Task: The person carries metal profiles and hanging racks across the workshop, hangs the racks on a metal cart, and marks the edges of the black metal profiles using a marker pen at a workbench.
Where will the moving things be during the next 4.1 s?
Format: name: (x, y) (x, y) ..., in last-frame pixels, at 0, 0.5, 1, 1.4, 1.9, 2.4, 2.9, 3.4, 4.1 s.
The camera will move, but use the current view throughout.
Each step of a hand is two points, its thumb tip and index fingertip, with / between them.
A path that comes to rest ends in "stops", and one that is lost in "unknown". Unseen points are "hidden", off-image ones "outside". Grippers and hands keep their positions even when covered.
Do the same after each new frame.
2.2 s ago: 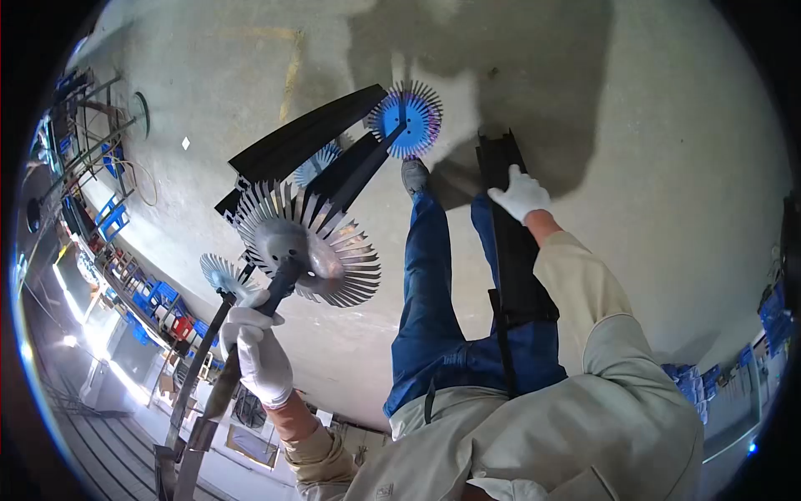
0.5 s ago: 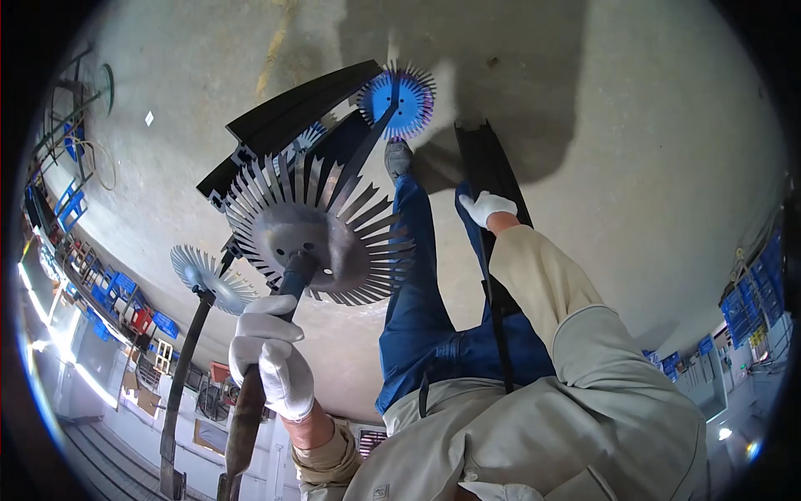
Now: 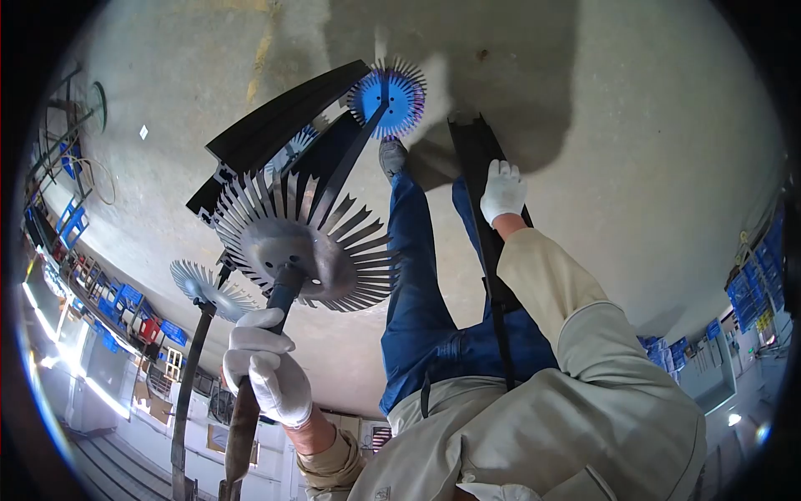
metal hanging rack with toothed discs: (290, 272) (295, 270) (293, 269) (297, 276) (294, 293) (287, 303) (290, 305) (282, 313) (184, 280)
black ribbed metal profile: (486, 207) (494, 210) (502, 210) (519, 215) (519, 213) (523, 218) (542, 208) (604, 214) (719, 82)
black metal profile: (319, 157) (326, 149) (329, 148) (345, 167) (344, 180) (347, 201) (369, 223) (355, 227) (173, 218)
black metal profile: (284, 114) (292, 107) (295, 105) (302, 116) (292, 127) (289, 135) (312, 151) (280, 155) (144, 158)
left hand: (259, 364)/(275, 366) (253, 364)/(274, 364) (249, 358)/(272, 362) (245, 355)/(270, 359) (246, 351)/(270, 358) (243, 349)/(261, 353) (235, 339)/(259, 342) (225, 338)/(245, 330) (150, 266)/(165, 287)
right hand: (495, 182)/(502, 165) (509, 208)/(515, 200) (519, 207)/(525, 201) (555, 239)/(560, 242) (547, 279)/(527, 292) (531, 269)/(524, 275) (541, 245)/(538, 251) (628, 253)/(631, 236) (746, 123)/(744, 111)

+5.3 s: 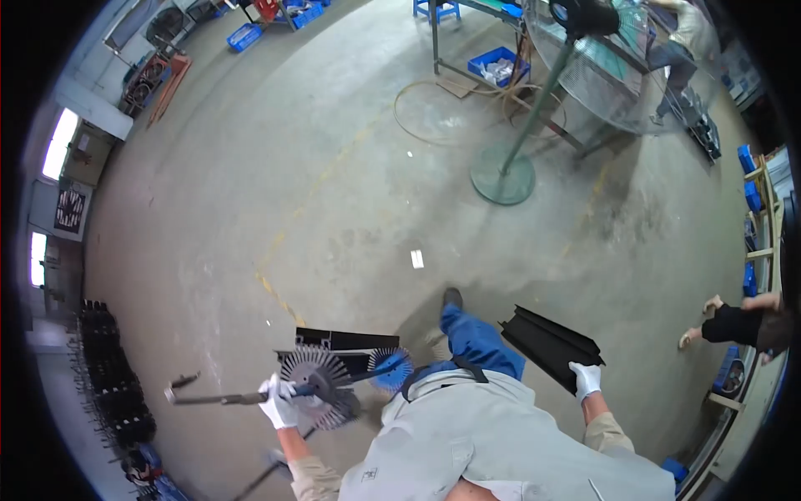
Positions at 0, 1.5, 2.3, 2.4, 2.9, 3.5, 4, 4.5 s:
metal hanging rack with toothed discs: (308, 388) (287, 10) outside outside outside outside outside outside
black ribbed metal profile: (551, 347) (412, 28) (421, 22) stops
black metal profile: (350, 363) outside outside outside outside outside outside outside
black metal profile: (347, 339) (312, 18) outside outside outside outside outside outside
left hand: (277, 374)/(280, 391) outside/(278, 0) outside outside outside outside outside outside
right hand: (573, 361)/(577, 357) (420, 26)/(421, 33) (417, 21)/(415, 27) (414, 21)/(411, 26) stops

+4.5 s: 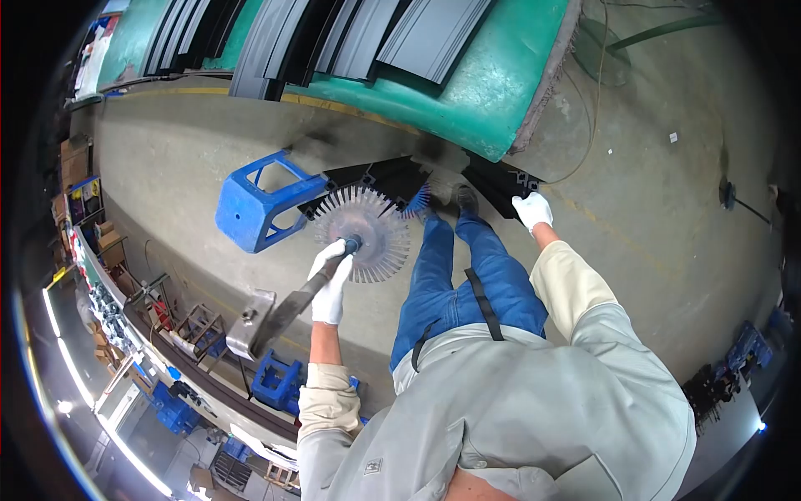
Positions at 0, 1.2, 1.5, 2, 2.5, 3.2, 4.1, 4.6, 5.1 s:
black ribbed metal profile: (499, 183) (503, 201) (503, 200) (503, 202) (496, 201) (507, 224) (639, 262) (603, 145) (529, 103)
left hand: (347, 258)/(344, 246) (493, 189)/(505, 189) (493, 190)/(502, 190) (489, 198)/(497, 197) (490, 205)/(496, 207) (511, 236)/(513, 236) (610, 342)/(620, 293) (574, 270)/(576, 201) (493, 202)/(498, 174)
right hand: (517, 196)/(528, 200) (536, 172)/(532, 174) (531, 175)/(530, 168) (549, 181)/(549, 170) (474, 181)/(484, 166) (487, 192)/(494, 189) (666, 273)/(672, 248) (632, 150)/(663, 122) (525, 140)/(580, 129)

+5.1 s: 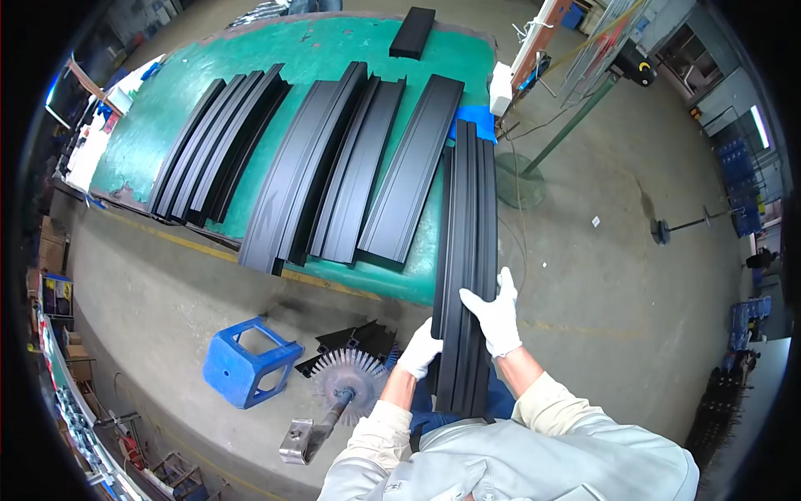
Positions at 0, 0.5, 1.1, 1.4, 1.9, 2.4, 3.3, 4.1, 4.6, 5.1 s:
metal hanging rack with toothed discs: (345, 395) (345, 395) (345, 395) (345, 395) (345, 395) (345, 395) (331, 399) (359, 412) stops
black ribbed metal profile: (466, 263) (452, 258) (452, 245) (449, 230) (446, 229) (436, 255) stops
black metal profile: (373, 339) (373, 339) (373, 339) (373, 339) (373, 339) (373, 339) (359, 346) (399, 368) (406, 369) (410, 355)
black metal profile: (330, 343) (330, 343) (330, 343) (330, 343) (330, 343) (330, 343) (320, 338) (349, 353) (359, 355) (363, 355)
left hand: (456, 338)/(455, 318) (430, 316)/(434, 311) (399, 390)/(417, 375) (385, 371)/(408, 349) (377, 347)/(397, 327) (323, 458)/(297, 459) (275, 435)/(263, 421) (342, 480)/(356, 479) (407, 474)/(385, 473) (414, 480)/(394, 479)
right hand: (467, 290)/(503, 268) (458, 263)/(466, 255) (444, 130)/(454, 128) (451, 125)/(456, 126) (457, 109)/(466, 101) (415, 304)/(402, 290) (462, 405)/(464, 399) (407, 371)/(416, 362) (391, 372)/(398, 367) (397, 368)/(406, 363)

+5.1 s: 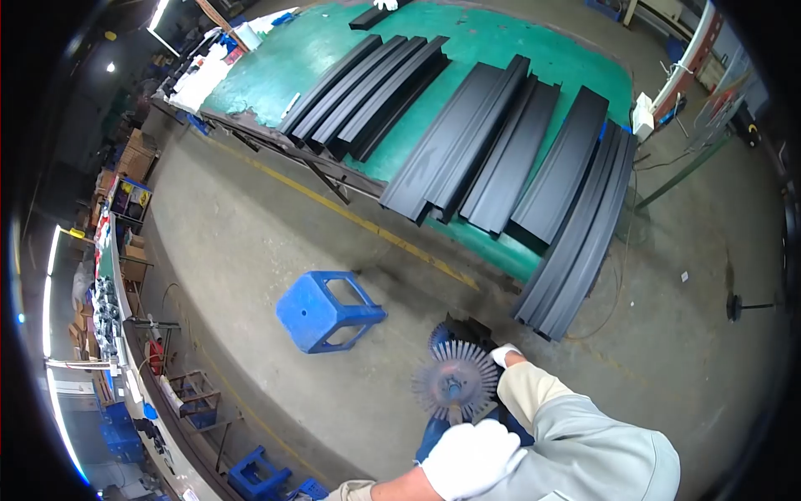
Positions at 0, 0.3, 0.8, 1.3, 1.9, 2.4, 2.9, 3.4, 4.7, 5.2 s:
metal hanging rack with toothed discs: (454, 386) (455, 379) (456, 369) (452, 361) (432, 392) (426, 366) (443, 370) (442, 372) (429, 403) (418, 426)
black metal profile: (491, 351) (504, 361) (513, 374) (552, 417) (664, 450) (609, 126) (474, 71) (425, 89) (423, 108) (423, 108)
left hand: (526, 454)/(503, 450) (533, 451)/(505, 439) (508, 433)/(494, 429) (498, 431)/(475, 429) (487, 436)/(468, 417) (496, 429)/(475, 419) (501, 398)/(490, 395) (490, 391)/(479, 385) (449, 478)/(441, 472) outside
right hand: (489, 355)/(497, 353) (505, 366)/(514, 363) (525, 374)/(530, 373) (565, 438)/(562, 443) outside (689, 186)/(671, 165) (473, 45)/(477, 52) (382, 96)/(389, 102) (422, 345)/(434, 332) (444, 361)/(450, 351)

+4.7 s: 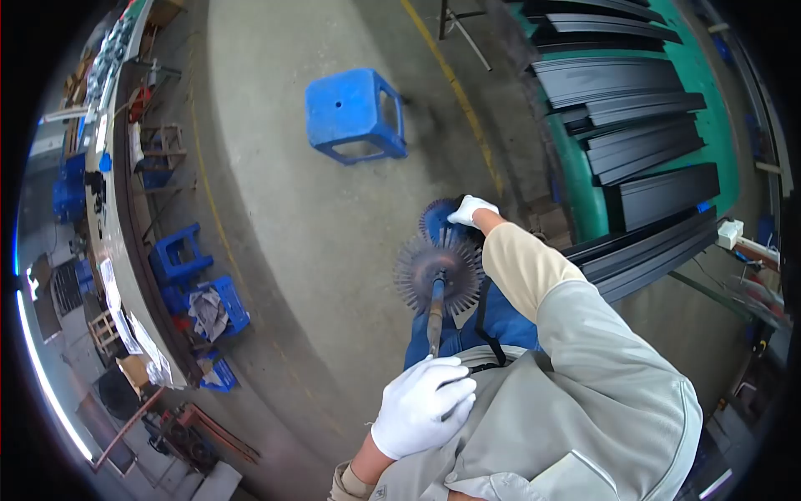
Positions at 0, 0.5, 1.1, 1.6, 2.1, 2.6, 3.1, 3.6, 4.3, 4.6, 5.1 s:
metal hanging rack with toothed discs: (439, 278) (359, 298) (362, 279) (342, 299) (291, 318) (282, 222) (296, 124) (305, 105) (313, 125) (320, 124) (313, 150)
black metal profile: (477, 223) (442, 219) (463, 223) (484, 251) (535, 280) (714, 126) (707, 59) (680, 42) (649, 46) (639, 44) (638, 37)
left hand: (469, 393)/(472, 384) (395, 411)/(390, 404) (392, 405)/(380, 392) (308, 386)/(306, 382) (215, 321)/(216, 316) (178, 221)/(188, 226) (172, 111)/(189, 123) (187, 81)/(202, 86) (198, 96)/(209, 103) (197, 102)/(210, 109) (191, 120)/(208, 126)
right hand: (455, 212)/(470, 208) (453, 240)/(463, 234) (482, 235)/(491, 225) (487, 260)/(505, 251) (548, 338)/(564, 300) (732, 176)/(724, 162) (724, 73)/(716, 71) (699, 62)/(691, 58) (646, 55)/(649, 72) (621, 44)/(630, 73) (607, 50)/(610, 65)

